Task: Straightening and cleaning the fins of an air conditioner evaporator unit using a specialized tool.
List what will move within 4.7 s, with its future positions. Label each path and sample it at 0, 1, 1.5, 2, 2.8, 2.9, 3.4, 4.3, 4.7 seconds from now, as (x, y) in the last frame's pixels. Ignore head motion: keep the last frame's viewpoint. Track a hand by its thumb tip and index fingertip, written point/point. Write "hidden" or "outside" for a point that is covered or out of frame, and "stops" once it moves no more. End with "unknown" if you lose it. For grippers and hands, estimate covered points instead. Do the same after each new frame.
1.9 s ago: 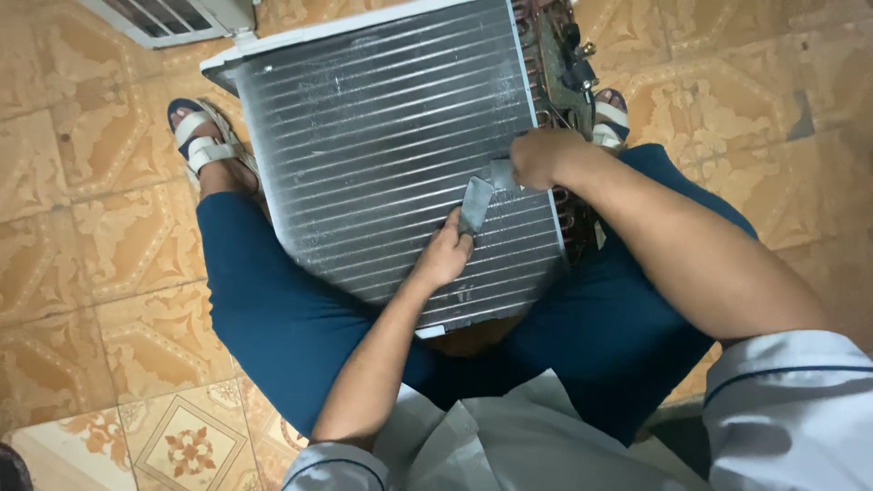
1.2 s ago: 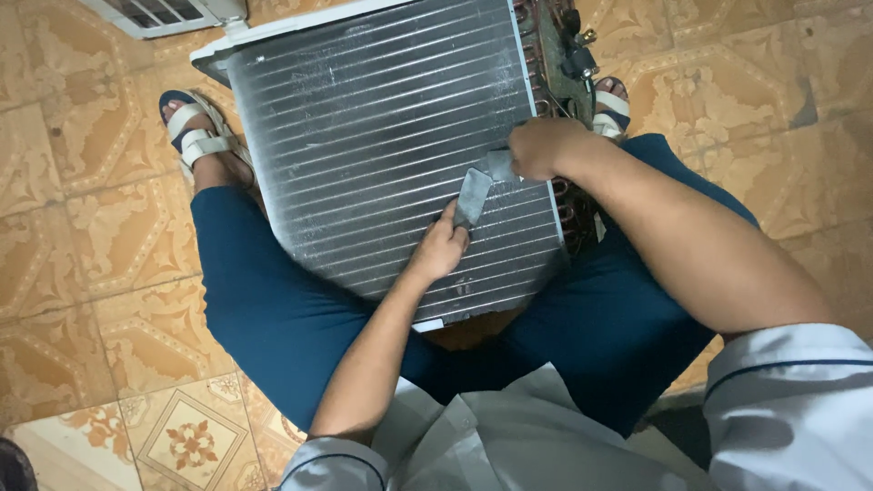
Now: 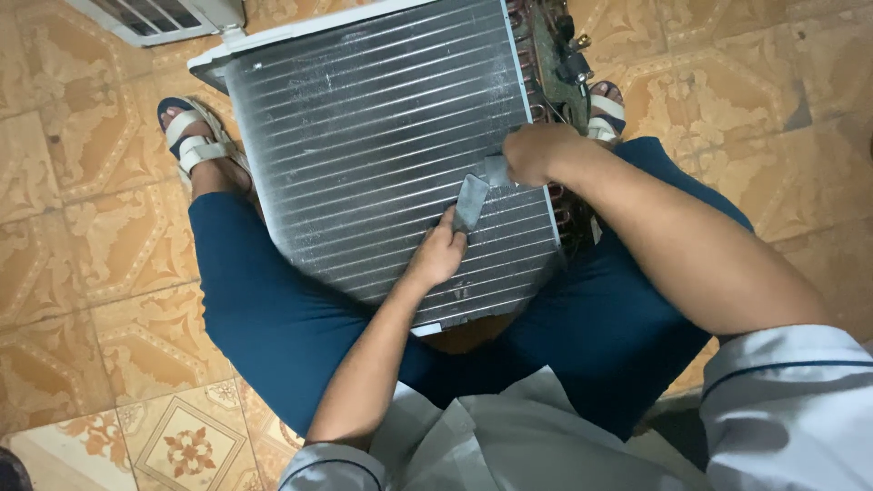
right hand: (516, 169)/(530, 172) (515, 166)/(530, 169) (519, 169)/(531, 169) (515, 172)/(529, 173) (515, 175)/(535, 179) (518, 172)/(539, 180) (528, 167)/(548, 176) stops

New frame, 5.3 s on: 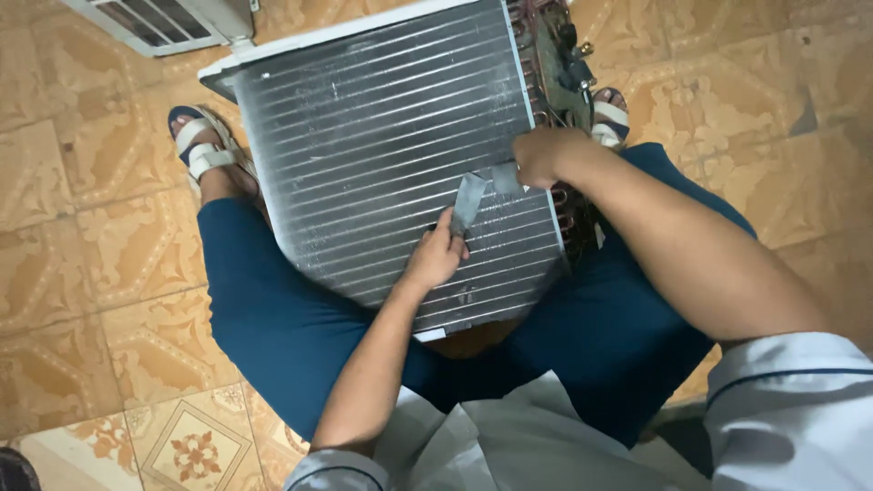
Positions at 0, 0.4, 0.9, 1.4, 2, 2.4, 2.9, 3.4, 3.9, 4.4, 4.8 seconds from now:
flat metal scraper with dark handle: (464, 211) (469, 206) (470, 204) (469, 201) (473, 201) (465, 206) (462, 207) (462, 209) (463, 207) (465, 208) (449, 197)
flat metal blade with white tape band: (513, 177) (519, 170) (521, 169) (520, 166) (518, 173) (517, 173) (513, 174) (523, 172) (528, 167) (523, 143) (503, 163)
left hand: (456, 238)/(454, 212) (461, 237)/(458, 209) (461, 233)/(459, 208) (461, 233)/(459, 205) (461, 227)/(462, 213) (458, 230)/(458, 223) (457, 222)/(457, 220) (455, 220)/(454, 221) (454, 222)/(453, 219) (457, 222)/(455, 218) (446, 216)/(445, 211)
right hand: (530, 174)/(545, 182) (537, 169)/(549, 177) (538, 164)/(548, 174) (536, 164)/(549, 173) (549, 178)/(553, 184) (547, 184)/(550, 192) (550, 178)/(553, 188) (556, 178)/(557, 185) (542, 174)/(555, 184) (524, 151)/(551, 157) (504, 166)/(525, 156)

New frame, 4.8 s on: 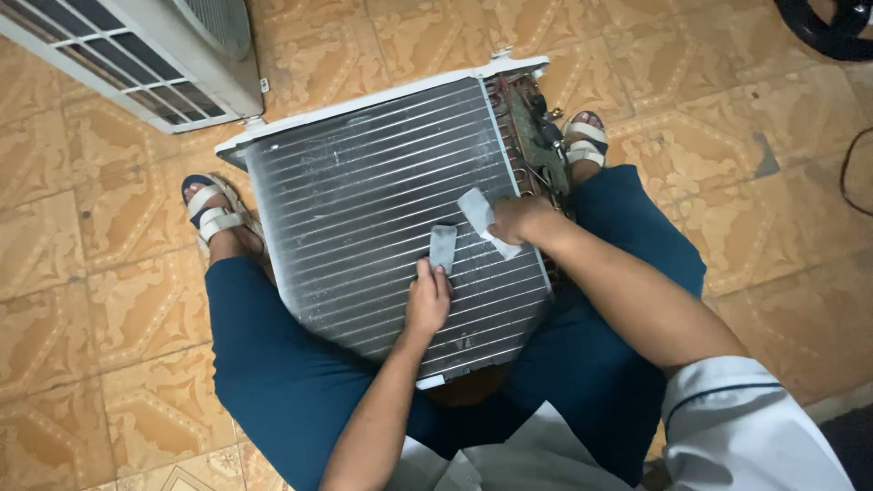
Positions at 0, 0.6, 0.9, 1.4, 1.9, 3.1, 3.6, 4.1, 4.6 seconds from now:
flat metal scraper with dark handle: (441, 256) (422, 247) (418, 249) (420, 250) stops
left hand: (438, 273)/(438, 269) (423, 264)/(417, 254) (420, 264)/(412, 253) (423, 266)/(414, 253) (426, 268)/(416, 249) stops
right hand: (489, 228)/(508, 220) (487, 245)/(490, 252) (529, 366)/(553, 363) (604, 432)/(624, 428) (607, 417)/(626, 420) (528, 482)/outside outside outside outside

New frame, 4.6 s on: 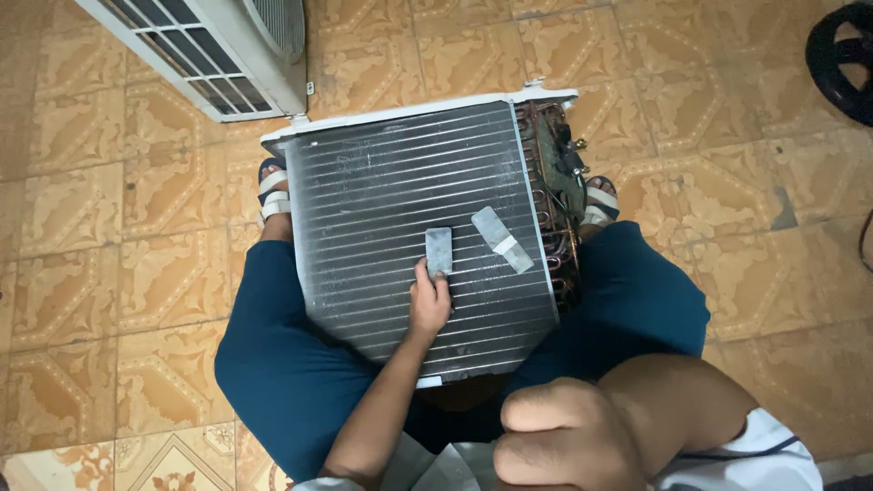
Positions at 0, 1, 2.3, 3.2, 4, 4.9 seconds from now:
flat metal scraper with dark handle: (439, 259) (441, 257) (434, 260) (466, 265) (470, 265) (473, 264)
left hand: (437, 277)/(429, 259) (442, 276)/(431, 259) (436, 278)/(427, 266) (453, 281)/(453, 265) (466, 283)/(460, 272) (466, 282)/(465, 272)
right hand: (501, 471)/outside (496, 441)/(522, 469) (510, 242)/(518, 238) (507, 248)/(526, 256) (514, 245)/(529, 257) (518, 249)/(525, 256)

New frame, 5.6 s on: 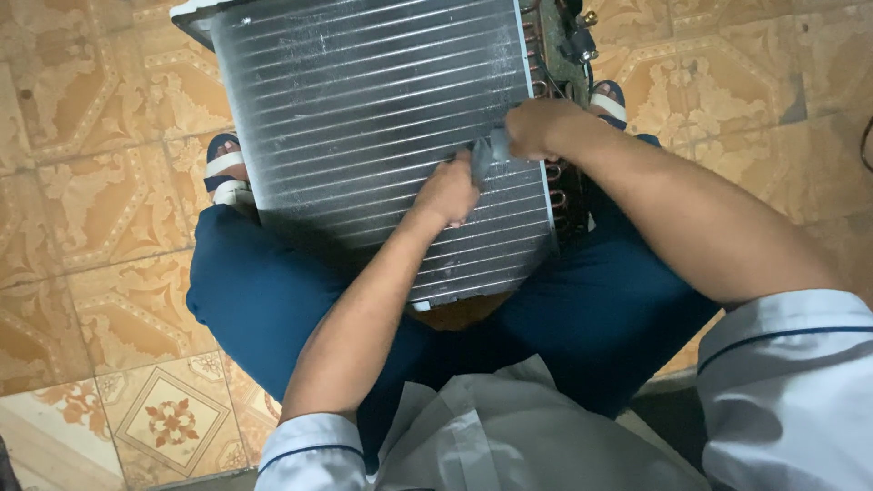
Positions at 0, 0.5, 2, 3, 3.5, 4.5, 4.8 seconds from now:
flat metal scraper with dark handle: (479, 164) (476, 164) (478, 168) (463, 147) (464, 160) stops
left hand: (472, 188)/(472, 174) (471, 191)/(464, 170) (470, 193)/(462, 175) (459, 180)/(452, 164) (461, 189)/(451, 169) stops
right hand: (521, 147)/(537, 158) (523, 140)/(537, 152) (529, 149)/(525, 155) (516, 127)/(522, 134) (525, 137)/(526, 142) (518, 136)/(523, 146) (518, 145)/(518, 149)

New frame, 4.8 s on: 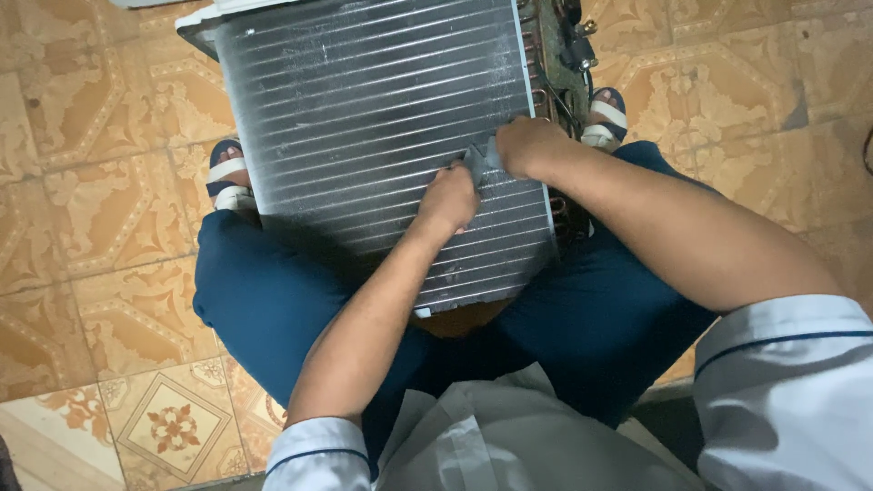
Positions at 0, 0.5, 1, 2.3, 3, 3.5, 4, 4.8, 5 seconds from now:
left hand: (470, 198)/(460, 182) (465, 195)/(457, 177) (466, 195)/(463, 179) (450, 184)/(452, 170) (464, 190)/(457, 168) stops
right hand: (521, 158)/(521, 162) (520, 161)/(520, 165) (511, 157)/(524, 166) (527, 143)/(535, 144) (524, 145)/(531, 153) stops

